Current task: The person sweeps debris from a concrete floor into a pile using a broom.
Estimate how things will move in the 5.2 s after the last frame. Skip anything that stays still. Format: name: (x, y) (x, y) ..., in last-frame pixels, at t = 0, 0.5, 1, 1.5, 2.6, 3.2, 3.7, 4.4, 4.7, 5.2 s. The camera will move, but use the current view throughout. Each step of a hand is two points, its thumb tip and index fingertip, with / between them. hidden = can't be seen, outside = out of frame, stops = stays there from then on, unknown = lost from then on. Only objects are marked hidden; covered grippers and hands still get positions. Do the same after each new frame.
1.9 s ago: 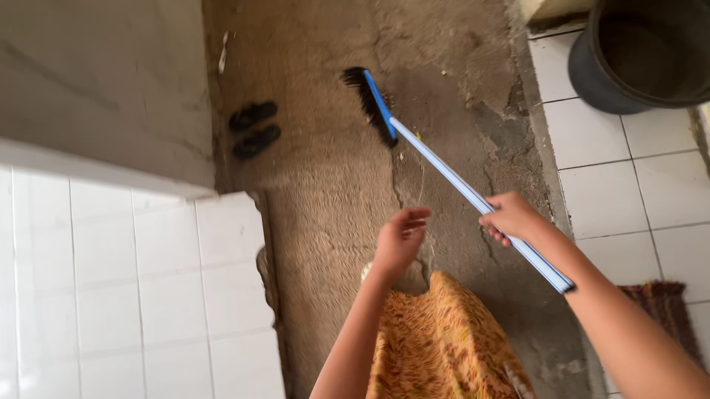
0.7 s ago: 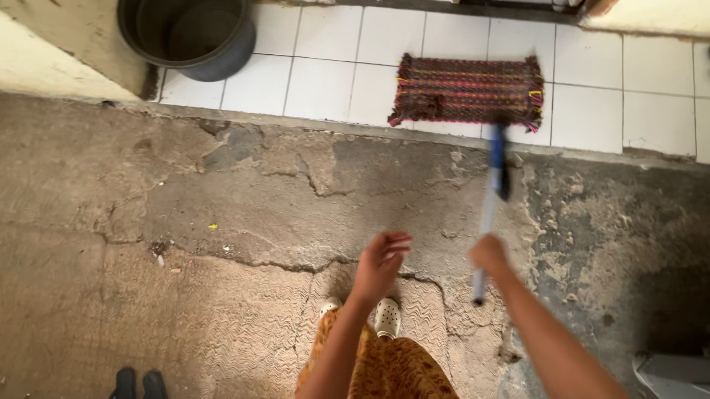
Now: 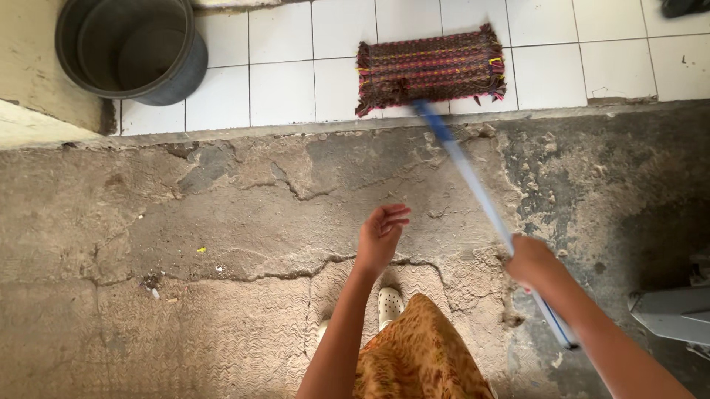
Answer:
blue broom with black bristles: (486, 204) (412, 214) (405, 217) (263, 240) (450, 305) (319, 316) (359, 335) (223, 327) (169, 328) (170, 324)
left hand: (399, 225)/(403, 208) (362, 246)/(368, 230) (305, 270)/(312, 254) (312, 302)/(321, 272) (399, 375)/(420, 354) (336, 357)/(350, 336) (381, 392)/(373, 388) (255, 371)/(246, 375) (202, 365)/(201, 362) (207, 364)/(203, 364)
right hand: (505, 267)/(511, 249) (448, 277)/(446, 256) (399, 265)/(407, 263) (300, 316)/(310, 303) (443, 376)/(458, 364) (322, 380)/(329, 371) outside outside/(238, 385) (174, 384)/(181, 383) (166, 398)/(180, 387)

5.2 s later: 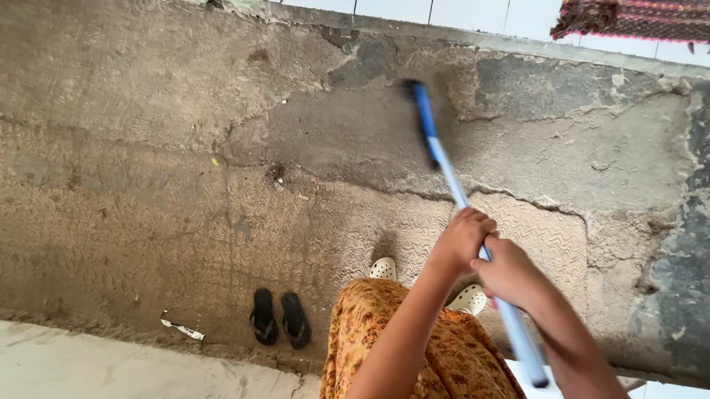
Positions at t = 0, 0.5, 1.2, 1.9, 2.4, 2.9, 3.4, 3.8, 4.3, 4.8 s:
blue broom with black bristles: (457, 194) (385, 205) (366, 211) (385, 211) (426, 230) (442, 184) (627, 56) (518, 18) outside outside
left hand: (489, 244)/(491, 242) (421, 255)/(421, 251) (393, 260)/(395, 260) (417, 260)/(418, 257) (428, 273)/(439, 264) (467, 207)/(465, 205) (594, 119)/(590, 115) (524, 69)/(522, 73) (554, 0)/outside outside
right hand: (476, 264)/(480, 258) (413, 273)/(411, 258) (384, 278)/(384, 272) (410, 280)/(411, 273) (433, 276)/(432, 276) (674, 266)/(604, 296) (615, 125)/(633, 144) (618, 64)/(631, 74) outside outside

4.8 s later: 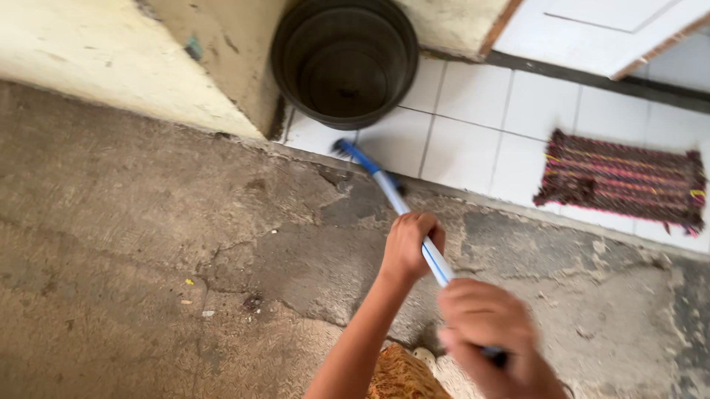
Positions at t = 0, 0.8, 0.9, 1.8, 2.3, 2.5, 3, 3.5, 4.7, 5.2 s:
blue broom with black bristles: (401, 207) (277, 191) (277, 207) (390, 251) (323, 269) (322, 273) (324, 329) outside outside outside
left hand: (435, 231)/(431, 235) (310, 206)/(302, 216) (312, 215)/(306, 227) (414, 280)/(411, 288) (360, 291)/(355, 293) (373, 294)/(371, 304) (375, 340)/(372, 344) outside outside outside
right hand: (450, 339)/(471, 351) (281, 286)/(300, 291) (295, 292)/(310, 299) (419, 368)/(441, 390) (367, 358)/(384, 376) outside outside outside outside outside

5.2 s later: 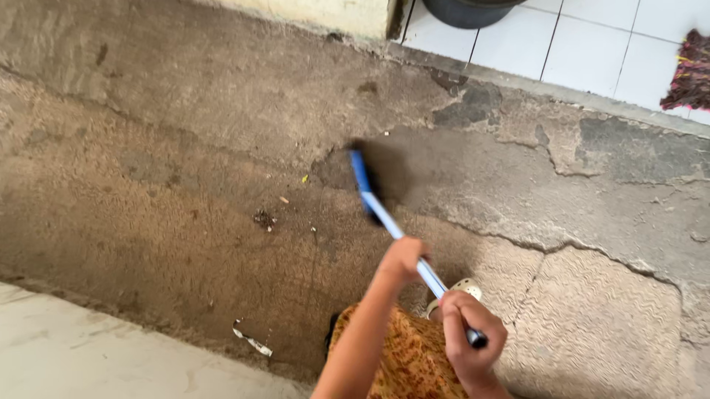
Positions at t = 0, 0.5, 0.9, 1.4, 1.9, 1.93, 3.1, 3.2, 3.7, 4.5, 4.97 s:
blue broom with black bristles: (395, 231) (408, 218) (351, 220) (485, 126) (468, 61) (470, 54) (344, 35) (321, 41) (300, 28) outside outside
left hand: (429, 267)/(424, 267) (438, 252)/(434, 255) (400, 242)/(398, 248) (503, 171)/(499, 171) (497, 103)/(494, 110) (498, 100)/(493, 106) (395, 75)/(390, 76) (380, 68)/(375, 71) (355, 66)/(352, 67) outside outside
right hand: (450, 307)/(451, 327) (435, 297)/(446, 319) (448, 281)/(462, 307) (525, 178)/(536, 196) (600, 69)/(618, 92) (588, 71)/(605, 91) (384, 38)/(398, 40) (386, 6)/(399, 14) (329, 21)/(344, 23) outside outside

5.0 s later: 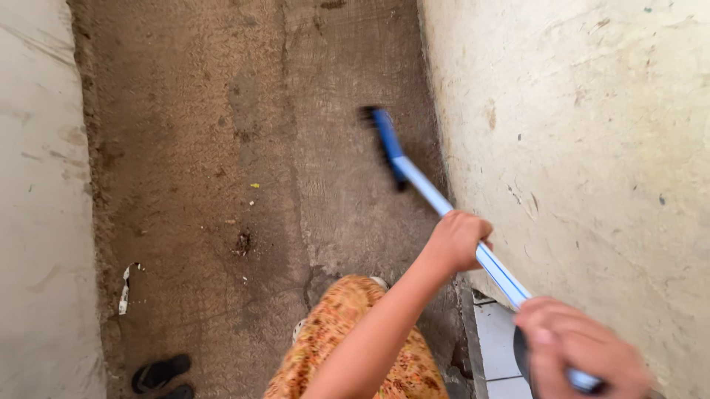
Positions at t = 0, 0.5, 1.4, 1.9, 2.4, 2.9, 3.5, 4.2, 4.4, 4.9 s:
blue broom with black bristles: (442, 206) (363, 185) (104, 201) outside outside (230, 358) outside (238, 345) (289, 354) (230, 246)
left hand: (480, 245)/(471, 247) (407, 218)/(401, 215) (217, 187)/(206, 198) (167, 338)/(180, 338) (254, 341)/(256, 337) (233, 307)/(239, 319) outside outside outside outside
right hand: (536, 323)/(541, 341) (448, 237)/(456, 264) (116, 255)/(145, 251) (43, 361)/(84, 357) (221, 391)/(228, 391) (196, 374)/(185, 354) outside (284, 287)/(271, 285) (314, 320)/(310, 309) (277, 216)/(274, 209)

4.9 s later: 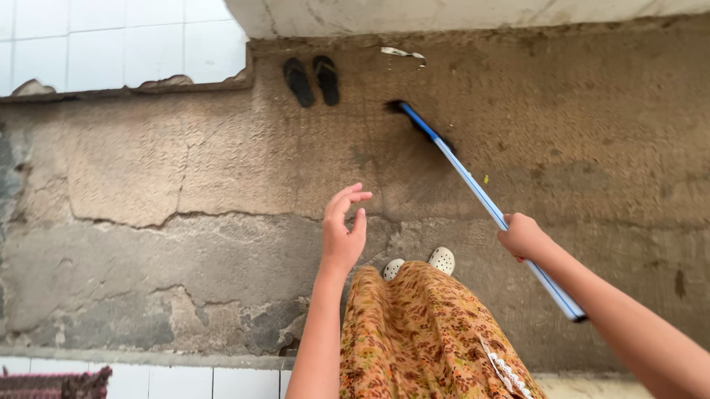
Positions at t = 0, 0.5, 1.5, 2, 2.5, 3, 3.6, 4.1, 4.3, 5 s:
blue broom with black bristles: (473, 184) (496, 236) (592, 208) (591, 196) (474, 153) (291, 143) (244, 107) (260, 95) (228, 94) (299, 144)
small pile of dirt and debris: (430, 161) (430, 161) (466, 130) stops
left hand: (360, 211)/(368, 197) (403, 184)/(412, 169) (548, 172)/(559, 159) (568, 172)/(580, 159) (471, 172)/(475, 160) (300, 168)/(296, 156) (217, 144)/(217, 136) (235, 120)/(236, 111) (243, 121)/(243, 112) (266, 133)/(264, 123)
right hand: (503, 235)/(504, 228) (522, 269)/(522, 268) (631, 265)/(625, 250) (623, 242)/(620, 241) (527, 189)/(516, 172) (338, 154)/(335, 147) (286, 124)/(284, 117) (307, 110)/(305, 104) (273, 123)/(268, 114) (347, 171)/(344, 164)

